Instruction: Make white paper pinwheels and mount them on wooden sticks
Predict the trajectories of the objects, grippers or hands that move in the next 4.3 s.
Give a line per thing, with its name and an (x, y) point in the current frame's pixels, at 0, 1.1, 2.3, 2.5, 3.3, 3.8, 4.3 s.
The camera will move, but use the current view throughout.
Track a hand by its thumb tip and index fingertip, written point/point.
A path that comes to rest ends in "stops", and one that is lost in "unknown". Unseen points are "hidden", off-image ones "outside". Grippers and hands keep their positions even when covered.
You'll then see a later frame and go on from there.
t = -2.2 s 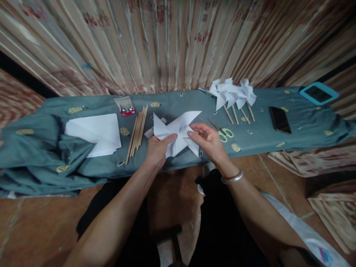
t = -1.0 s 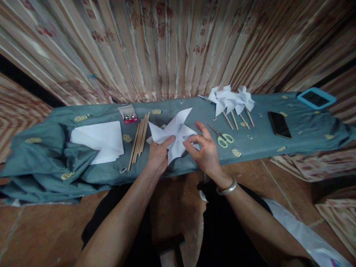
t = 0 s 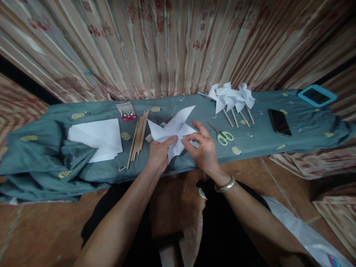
white paper pinwheel: (176, 135) (182, 139) (191, 137) (190, 139) stops
left hand: (181, 137)/(175, 132) (185, 140)/(179, 135) (173, 140)/(171, 136) (179, 140)/(178, 138) (181, 143)/(178, 140) (180, 142)/(176, 141) (180, 140)/(177, 138)
right hand: (183, 140)/(184, 143) (185, 142)/(186, 131) (195, 138)/(194, 132) (193, 141)/(192, 133) (192, 142)/(192, 136) stops

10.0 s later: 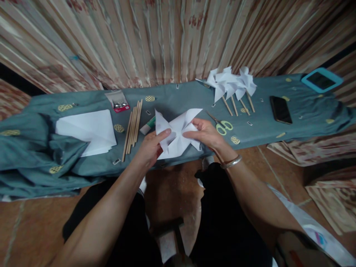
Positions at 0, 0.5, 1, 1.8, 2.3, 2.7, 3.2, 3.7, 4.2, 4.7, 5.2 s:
white paper pinwheel: (179, 133) (174, 133) (173, 134) (171, 134) stops
left hand: (172, 128)/(173, 132) (171, 135)/(167, 128) (160, 141)/(155, 126) (173, 152)/(177, 150) (171, 152)/(176, 148) (171, 152)/(177, 148) (172, 152)/(177, 148) (172, 152)/(177, 148) (172, 152)/(177, 149) (155, 142)/(162, 133) (158, 140)/(162, 139)
right hand: (181, 136)/(183, 127) (183, 131)/(184, 121) (199, 136)/(188, 129) (180, 137)/(177, 138) (174, 136)/(173, 137) (174, 136)/(173, 137) (173, 136)/(173, 136) (175, 137)/(172, 138) (176, 139)/(171, 138) stops

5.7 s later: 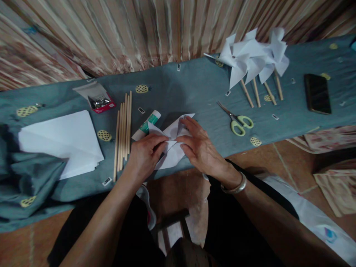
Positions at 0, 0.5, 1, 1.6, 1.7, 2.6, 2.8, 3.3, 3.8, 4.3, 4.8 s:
left hand: (167, 143)/(171, 141) (168, 142)/(170, 142) (167, 142)/(171, 140) (168, 142)/(171, 140) (168, 142)/(171, 140) (163, 152)/(165, 145) (154, 157)/(154, 148) (158, 153)/(156, 141) (163, 149)/(149, 129) (166, 146)/(151, 124) (165, 145)/(159, 135)
right hand: (182, 145)/(175, 142) (181, 145)/(175, 140) (181, 145)/(175, 138) (180, 145)/(175, 139) (180, 145)/(175, 140) (180, 144)/(175, 144) (181, 144)/(175, 143) (182, 146)/(174, 144) (188, 152)/(174, 144) (183, 145)/(174, 144) (183, 142)/(173, 142)

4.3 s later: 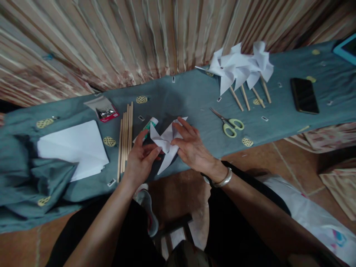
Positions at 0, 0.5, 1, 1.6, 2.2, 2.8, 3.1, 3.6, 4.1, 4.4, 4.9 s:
white paper pinwheel: (169, 144) (168, 143) (167, 143) (163, 137) (164, 141) (164, 146) (164, 146) (134, 135) (128, 138) (130, 140) (134, 140)
silver thumbtack: hidden hidden hidden hidden hidden hidden hidden hidden hidden (183, 136) (194, 132)
left hand: (163, 148)/(150, 130) (161, 148)/(157, 139) (160, 144)/(162, 139) (163, 147)/(164, 134) (168, 145)/(164, 137) (169, 150)/(163, 141) (166, 148)/(161, 140) (134, 140)/(129, 133) (128, 144)/(122, 137) (129, 145)/(124, 139) (134, 146)/(126, 138)
right hand: (179, 147)/(171, 147) (180, 145)/(171, 145) (178, 145)/(170, 146) (178, 160)/(168, 140) (177, 164)/(166, 144) (175, 168)/(165, 150) (178, 165)/(168, 146) (210, 121)/(205, 114) (198, 139)/(196, 138) (188, 141)/(184, 144) (199, 136)/(192, 134)

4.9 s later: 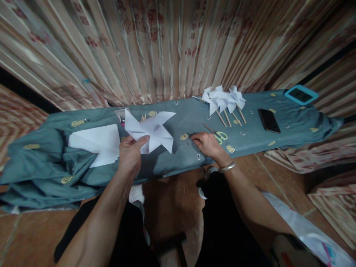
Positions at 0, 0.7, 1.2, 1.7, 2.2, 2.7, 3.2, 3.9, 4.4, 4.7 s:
white paper pinwheel: (151, 133) (161, 134) (163, 131) (166, 132) (165, 132) (165, 130) (164, 132) (166, 133) (166, 135) (163, 134)
silver thumbtack: (191, 138) (179, 139) (168, 137) (169, 136) (168, 137) hidden hidden (167, 139) (167, 138) (163, 135)
left hand: (151, 136)/(145, 133) (160, 137)/(156, 133) (164, 135)/(162, 132) (166, 136)/(165, 132) (166, 137)/(166, 131) (166, 139)/(167, 132) (167, 138)/(165, 132) (167, 138)/(165, 132) (168, 137)/(165, 133) (164, 135)/(159, 133)
right hand: (194, 141)/(189, 140) (181, 141)/(179, 140) (172, 139)/(168, 139) (171, 138)/(170, 137) (171, 138)/(170, 138) (169, 139)/(170, 138) (168, 139)/(169, 138) (168, 138)/(178, 122) (169, 138)/(180, 122) (181, 128)/(184, 123)

